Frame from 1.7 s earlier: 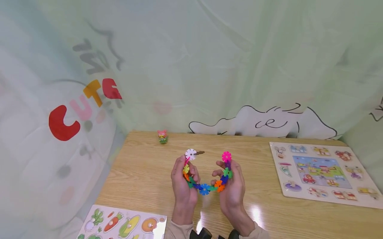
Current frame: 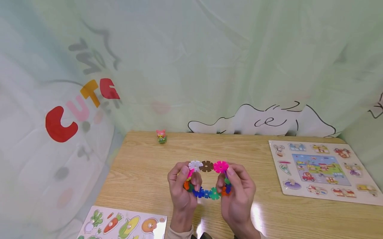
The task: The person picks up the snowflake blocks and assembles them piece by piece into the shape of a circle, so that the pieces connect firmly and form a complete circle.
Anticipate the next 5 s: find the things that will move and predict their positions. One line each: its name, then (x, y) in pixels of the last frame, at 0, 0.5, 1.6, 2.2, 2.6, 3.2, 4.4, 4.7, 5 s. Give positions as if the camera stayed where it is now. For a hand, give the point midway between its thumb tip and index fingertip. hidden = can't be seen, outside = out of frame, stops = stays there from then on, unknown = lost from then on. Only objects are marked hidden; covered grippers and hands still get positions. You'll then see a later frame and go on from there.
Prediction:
multicolored snowflake block ring: (207, 180) (207, 183) (207, 182) (208, 182) (208, 182) (209, 181) (207, 177) (209, 174) (212, 172)
left hand: (199, 167) (198, 168) (201, 168) (202, 166) (202, 165) (203, 165) (204, 159) (199, 159) (206, 159)
right hand: (235, 168) (234, 171) (230, 171) (231, 171) (229, 171) (229, 167) (227, 162) (229, 158) (232, 159)

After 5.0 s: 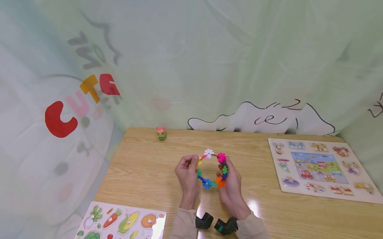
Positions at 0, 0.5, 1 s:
left hand: (206, 156) (211, 161) (212, 164)

